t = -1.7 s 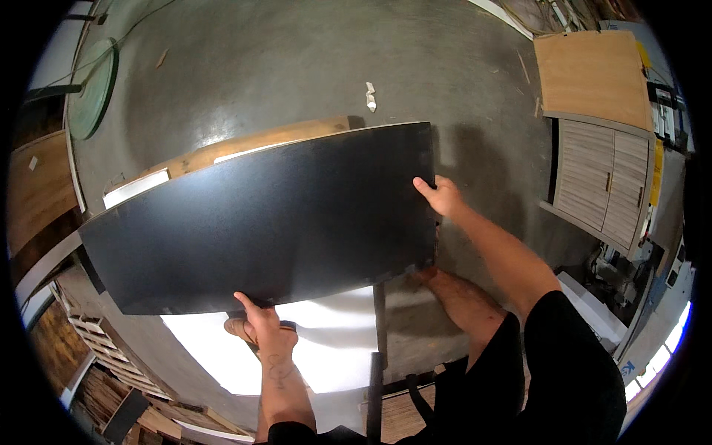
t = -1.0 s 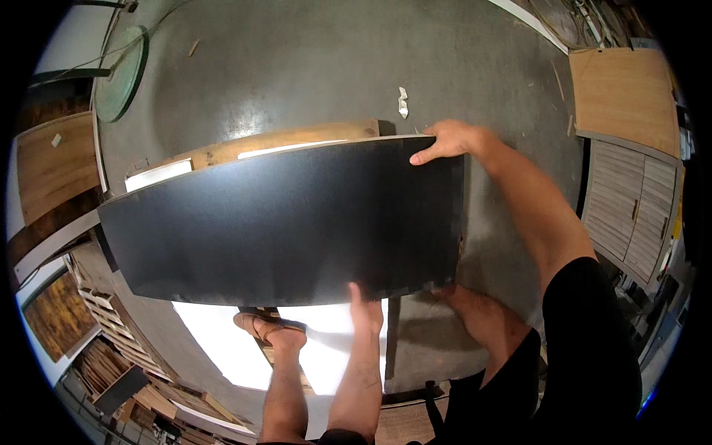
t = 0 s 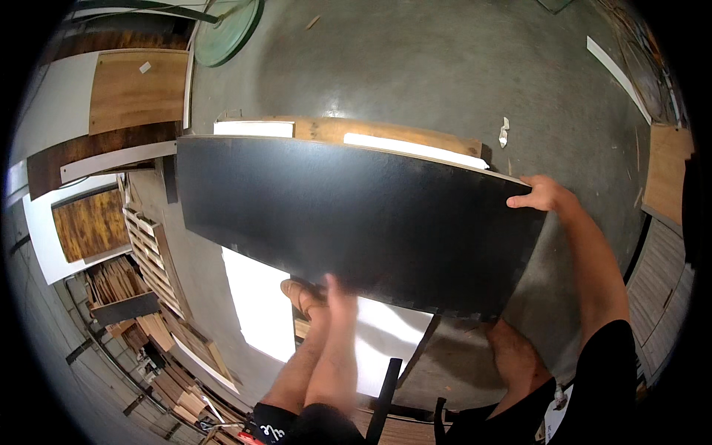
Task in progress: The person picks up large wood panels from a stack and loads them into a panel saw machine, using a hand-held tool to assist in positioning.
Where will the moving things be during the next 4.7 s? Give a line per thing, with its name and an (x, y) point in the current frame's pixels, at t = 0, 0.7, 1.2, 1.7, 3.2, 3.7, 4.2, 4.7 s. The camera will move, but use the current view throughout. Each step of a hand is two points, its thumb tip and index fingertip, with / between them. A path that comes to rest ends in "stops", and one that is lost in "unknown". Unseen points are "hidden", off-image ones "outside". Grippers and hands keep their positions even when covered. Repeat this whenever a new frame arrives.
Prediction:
long black laminated panel: (350, 222) (350, 217) (349, 212) (367, 217) (351, 203) stops
left hand: (331, 275)/(345, 268) (336, 271)/(347, 265) (352, 272)/(364, 267) (391, 284)/(407, 281) (264, 428)/(260, 421) (336, 443)/(326, 418) (385, 427)/(387, 423) outside/(385, 438)
right hand: (512, 205)/(521, 185) (520, 204)/(523, 187) (535, 199)/(536, 183) (526, 202)/(542, 182) (565, 372)/(574, 356) (603, 379)/(601, 371) (624, 395)/(630, 370) (628, 388)/(623, 367)

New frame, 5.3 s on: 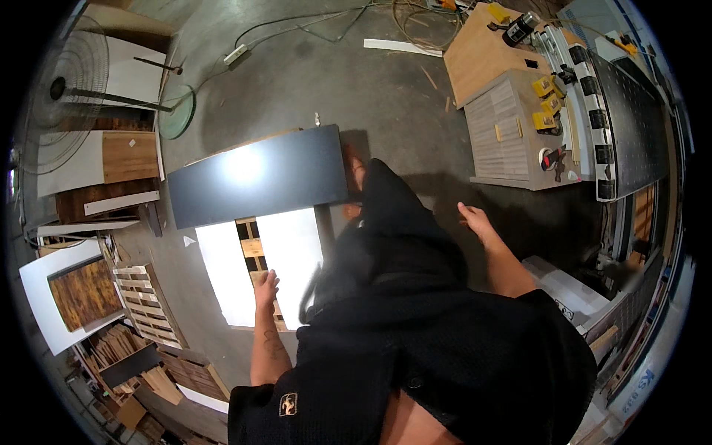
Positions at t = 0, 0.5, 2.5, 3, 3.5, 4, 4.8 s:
yellow air blow gun: hidden hidden (631, 56) (631, 56) (631, 56) (631, 56) outside
left hand: (274, 272)/(272, 273) (267, 285)/(266, 286) (523, 283)/(531, 283) (555, 310)/(553, 308) (596, 282)/(593, 279) (627, 235)/(625, 231) outside
right hand: (460, 202)/(460, 208) (441, 174)/(439, 179) (444, 344)/(439, 339) (462, 351)/(458, 343) (552, 331)/(547, 333) (619, 285)/(617, 280) (644, 225)/(643, 223)

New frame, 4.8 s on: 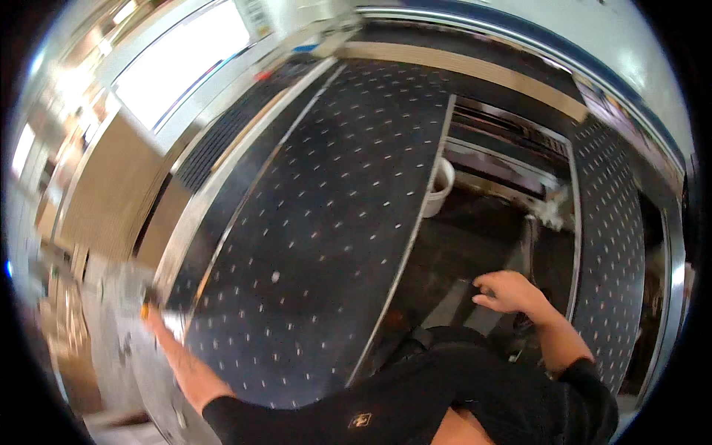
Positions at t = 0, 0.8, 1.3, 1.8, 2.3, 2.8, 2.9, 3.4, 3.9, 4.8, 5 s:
yellow air blow gun: (146, 311) (349, 157) (351, 102) (316, 167) (472, 124) (502, 181) (490, 175) (275, 248) (137, 335) (149, 307) (149, 307)
left hand: (148, 302)/(148, 300) (330, 175)/(315, 164) (336, 115)/(320, 110) (303, 178)/(291, 173) (453, 141)/(442, 129) (486, 203)/(473, 188) (478, 198)/(463, 185) (283, 253)/(273, 240) (141, 323)/(131, 321) (210, 269)/(193, 283) (336, 209)/(315, 203)
right hand: (477, 301)/(479, 286) (460, 235)/(456, 226) (511, 219)/(508, 206) (494, 235)/(490, 221) (493, 232)/(491, 218) (542, 176)/(545, 161) (532, 171)/(533, 154) (444, 210)/(432, 186) (462, 213)/(453, 194) (543, 150)/(551, 147) (571, 134)/(581, 142)

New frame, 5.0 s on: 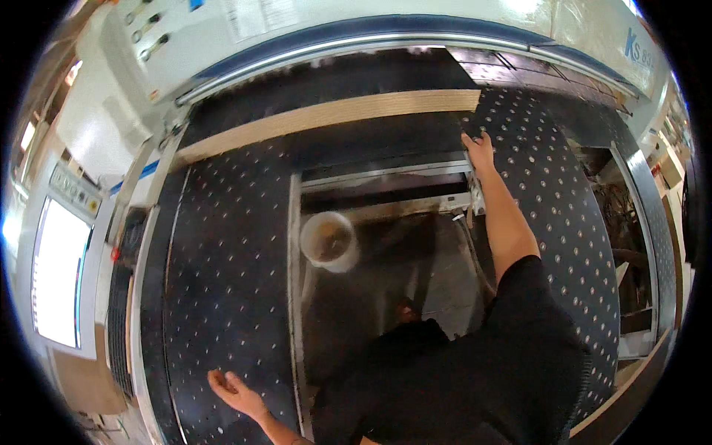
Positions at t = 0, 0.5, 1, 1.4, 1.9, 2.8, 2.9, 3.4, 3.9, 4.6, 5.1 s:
thick bundle of black panels: (328, 86) (332, 94) (333, 101) (371, 140) (345, 212) (262, 237) (256, 236) (234, 249) (209, 229) (205, 217) (210, 204)
left hand: (226, 377)/(210, 375) (274, 337)/(267, 331) (277, 328)/(272, 322) (340, 304)/(334, 288) (351, 377)/(317, 353) (189, 379)/(192, 371) (193, 397)/(196, 385) (221, 420)/(223, 415) (209, 403)/(206, 399) (206, 381)/(208, 383) (202, 336)/(204, 340)
right hand: (462, 135)/(479, 133) (461, 99)/(481, 98) (482, 117)/(493, 118) (495, 239)/(500, 222) (504, 176)/(492, 172) (326, 329)/(326, 294) (322, 301)/(320, 273) (272, 208)/(305, 186) (236, 193)/(263, 173) (226, 171)/(251, 155) (236, 140)/(257, 127)

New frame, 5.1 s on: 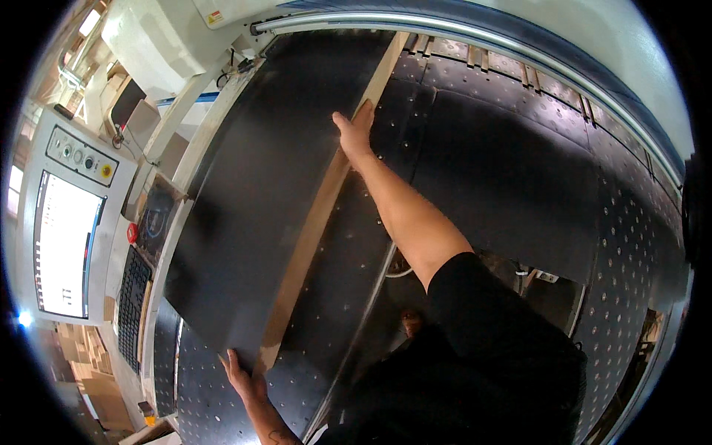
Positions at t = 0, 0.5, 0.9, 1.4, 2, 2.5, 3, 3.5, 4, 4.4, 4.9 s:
thick bundle of black panels: (273, 178) (271, 183) (264, 200) (257, 210) (265, 201) (261, 196) (236, 260) hidden hidden hidden hidden
left hand: (226, 353)/(225, 345) (231, 352)/(226, 345) (236, 340)/(225, 340) (124, 220)/(93, 207) (115, 155)/(91, 144) (244, 382)/(221, 354) outside outside outside unknown
right hand: (333, 113)/(369, 101) (338, 112)/(372, 100) (328, 149)/(357, 130) (327, 167)/(355, 139) (326, 171)/(358, 141) (321, 154)/(352, 128) (276, 298)/(286, 265) (217, 401)/(211, 380) outside unknown

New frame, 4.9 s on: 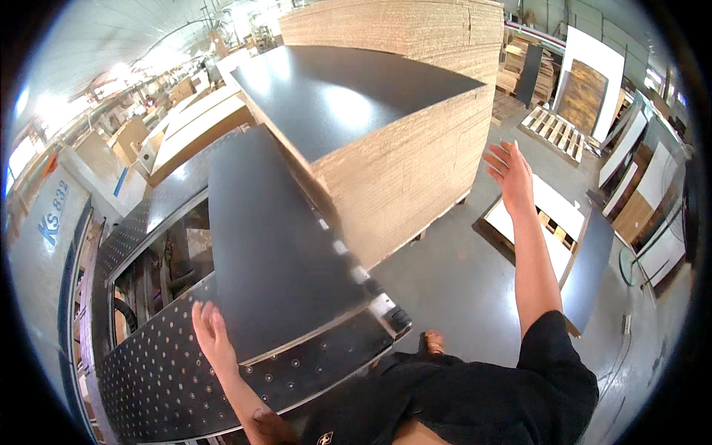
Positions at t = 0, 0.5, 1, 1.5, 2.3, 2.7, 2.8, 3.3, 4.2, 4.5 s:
wide black laminated panel: (339, 91) (366, 80) (372, 77) (369, 77) (369, 78) (349, 82) (358, 80) (347, 86) (318, 181) (303, 183)
left hand: (217, 315)/(199, 303) (253, 135)/(243, 139) (286, 118)/(249, 123) (289, 119)/(256, 124) (286, 123)/(253, 123) (270, 137)/(246, 136) (279, 137)/(253, 134) (270, 153)/(246, 162) (310, 271)/(306, 276) (321, 268)/(295, 265)
right hand: (514, 145)/(500, 144) (477, 74)/(466, 75) (456, 87)/(434, 94) (450, 89)/(432, 90) (445, 88)/(428, 95) (426, 102)/(414, 106) (433, 100)/(419, 102) (430, 81)/(426, 78) (409, 167)/(408, 141) (381, 203)/(368, 165)

